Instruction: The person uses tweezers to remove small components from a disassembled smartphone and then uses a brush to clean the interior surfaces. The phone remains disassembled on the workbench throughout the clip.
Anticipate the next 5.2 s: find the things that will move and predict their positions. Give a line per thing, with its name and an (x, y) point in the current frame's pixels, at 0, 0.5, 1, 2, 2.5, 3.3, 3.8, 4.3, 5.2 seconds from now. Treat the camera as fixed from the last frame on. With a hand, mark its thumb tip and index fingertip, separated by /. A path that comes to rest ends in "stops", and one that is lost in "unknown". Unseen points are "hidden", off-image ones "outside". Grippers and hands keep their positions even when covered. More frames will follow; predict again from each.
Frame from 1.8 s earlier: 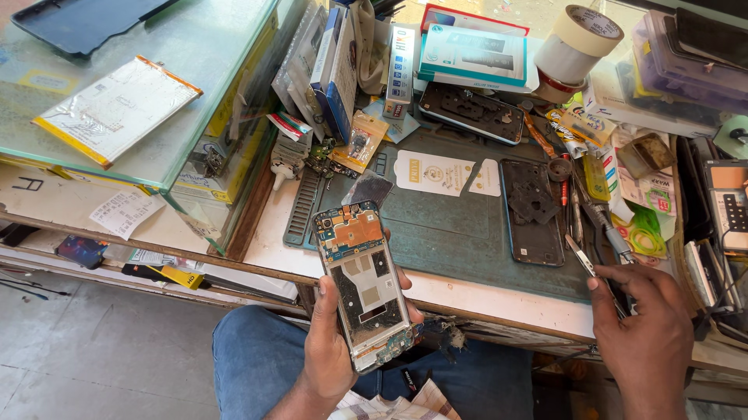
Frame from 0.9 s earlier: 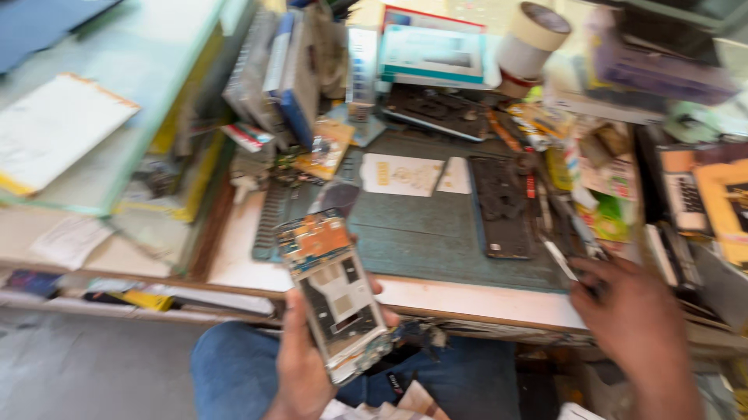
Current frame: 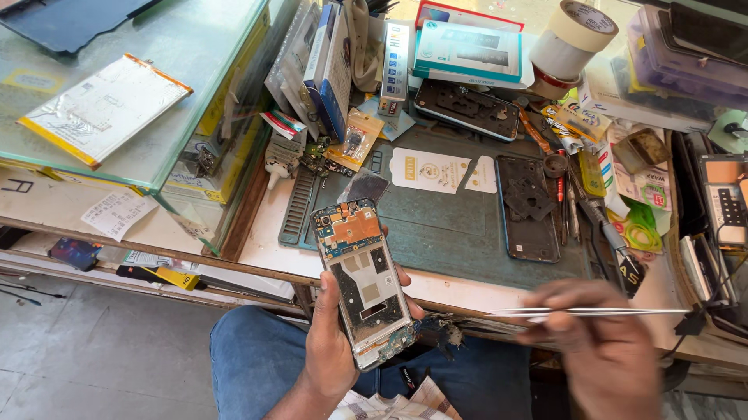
disassembled smartphone with exposed boards: (365, 283) (362, 285) (359, 285) (361, 284) (363, 286) (364, 287) (354, 293) (350, 300) (355, 293)
silver metal tweezers: (590, 312) (455, 312) (468, 322) (445, 330) (440, 332) (460, 316) (497, 301) (519, 298) (522, 294)
left hand: (320, 276)/(381, 249) (316, 273)/(375, 244) (311, 272)/(384, 262) (316, 274)/(378, 254) (319, 276)/(385, 263) (318, 275)/(385, 265) (310, 283)/(368, 253) (303, 286)/(352, 245) (307, 282)/(380, 266)
right hand: (560, 318)/(554, 311) (432, 323)/(430, 311) (445, 331)/(443, 320) (415, 342)/(420, 327) (408, 345)/(410, 330) (435, 326)/(437, 314) (470, 288)/(479, 281) (487, 286)/(496, 283) (490, 285)/(499, 278)

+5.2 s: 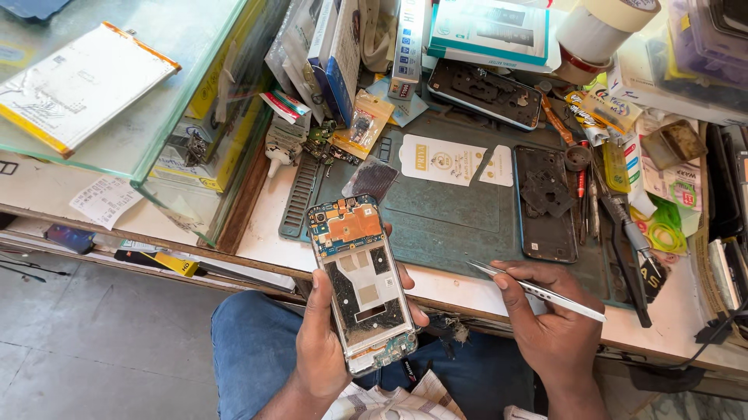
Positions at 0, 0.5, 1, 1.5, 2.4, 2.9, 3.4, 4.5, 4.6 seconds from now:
silver metal tweezers: (536, 291) (535, 288) (539, 288) (501, 319) (480, 363) stops
left hand: (313, 271)/(389, 257) (311, 261)/(380, 238) (309, 255)/(375, 229) (310, 255)/(373, 225) (312, 255)/(385, 246) (311, 254)/(383, 243) (309, 256)/(378, 239) (311, 254)/(379, 232) (311, 253)/(378, 230)
right hand: (503, 280)/(512, 273) (500, 277)/(511, 272) (508, 282)/(512, 271) (470, 326)/(474, 314) (432, 353)/(447, 342) (428, 349)/(445, 341) (425, 353)/(443, 345) (431, 357)/(445, 344) (432, 358)/(445, 343)

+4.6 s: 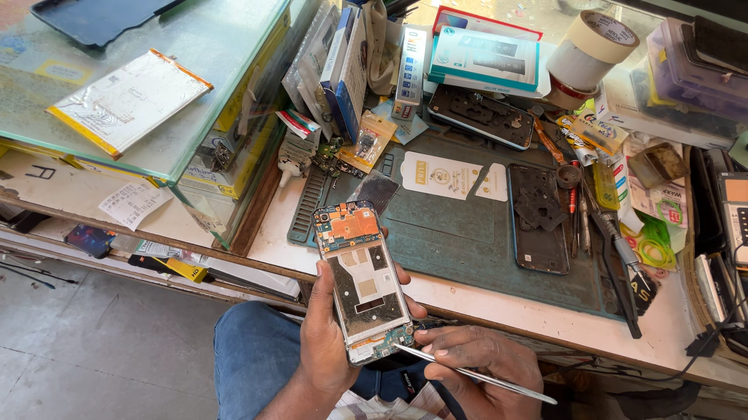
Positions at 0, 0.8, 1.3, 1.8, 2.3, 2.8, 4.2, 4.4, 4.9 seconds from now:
silver metal tweezers: (475, 373) (479, 365) (498, 356) (564, 341) (559, 340) (572, 335) (581, 354) (559, 359) (462, 394)
left hand: (317, 264)/(381, 243) (316, 264)/(383, 249) (315, 269)/(382, 254) (315, 269)/(374, 243) (313, 271)/(372, 249) (314, 271)/(377, 254) (317, 269)/(380, 253) (316, 271)/(379, 253) (315, 274)/(386, 262)
right hand: (431, 369)/(443, 354) (440, 357)/(447, 351) (465, 348)/(471, 340) (523, 317)/(532, 315) (523, 314)/(531, 306) (545, 313)/(548, 308) (541, 325)/(545, 307) (519, 334)/(524, 312) (427, 385)/(436, 369)

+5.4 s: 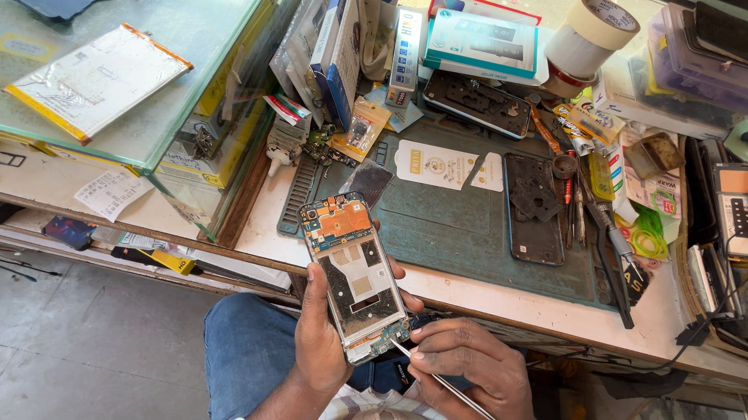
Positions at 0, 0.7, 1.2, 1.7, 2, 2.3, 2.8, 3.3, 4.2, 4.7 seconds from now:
left hand: (306, 267)/(378, 252) (306, 264)/(380, 254) (304, 260)/(373, 242) (304, 261)/(373, 246) (304, 262)/(370, 240) (305, 263)/(370, 240) (304, 260)/(368, 229) (304, 263)/(376, 250) stops

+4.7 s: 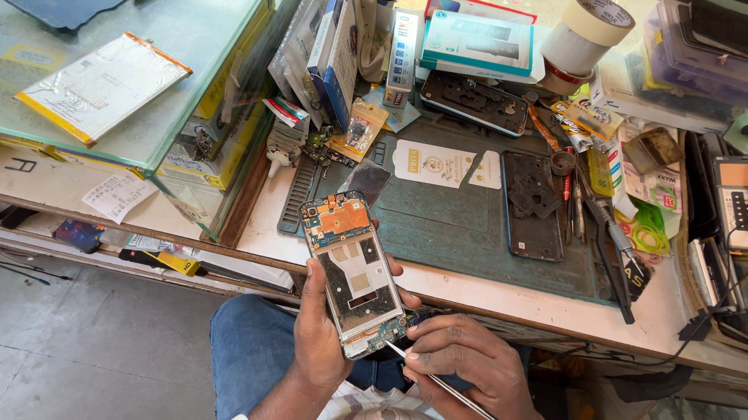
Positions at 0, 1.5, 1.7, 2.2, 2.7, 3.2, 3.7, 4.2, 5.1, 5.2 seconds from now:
disassembled smartphone with exposed boards: (355, 275) (355, 275) (355, 276) (363, 275) (384, 271) (383, 262) (391, 264) (375, 268) (370, 263) (371, 263)
silver metal tweezers: (442, 383) (445, 383) (442, 382) (474, 357) (483, 340) (484, 347) (491, 342) (479, 338) (522, 355) (512, 348)
left hand: (307, 263)/(377, 249) (308, 265)/(374, 245) (307, 263)/(376, 248) (312, 250)/(386, 247) (331, 235)/(407, 245) (357, 237)/(416, 240) (397, 266)/(405, 254) (382, 275)/(406, 258) (403, 289)/(398, 249) (403, 287)/(396, 245)
right hand: (405, 380)/(413, 368) (407, 375)/(417, 365) (406, 375)/(415, 365) (440, 343)/(440, 328) (436, 323)/(450, 308) (436, 329)/(452, 312) (448, 325)/(462, 306) (438, 321)/(450, 307) (471, 320)/(470, 310) (465, 325)/(466, 303)

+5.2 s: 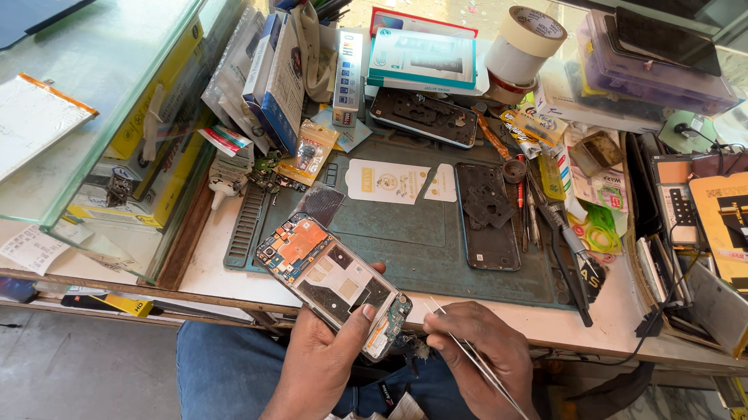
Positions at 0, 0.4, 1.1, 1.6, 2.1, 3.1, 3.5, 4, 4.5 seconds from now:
silver metal tweezers: (478, 359) (459, 366) (460, 377) (459, 377) (460, 374) (479, 370) (455, 329) (464, 345) (482, 366)
left hand: (367, 307)/(359, 264) (363, 310)/(349, 257) (361, 317)/(351, 265) stops
right hand: (431, 340)/(431, 317) (431, 352)/(432, 331) (417, 362)/(418, 351) (419, 361)/(422, 350) (420, 354)/(423, 345) (439, 338)/(447, 326) (423, 303)/(434, 293) (431, 318)/(438, 310) (445, 343)/(444, 327)

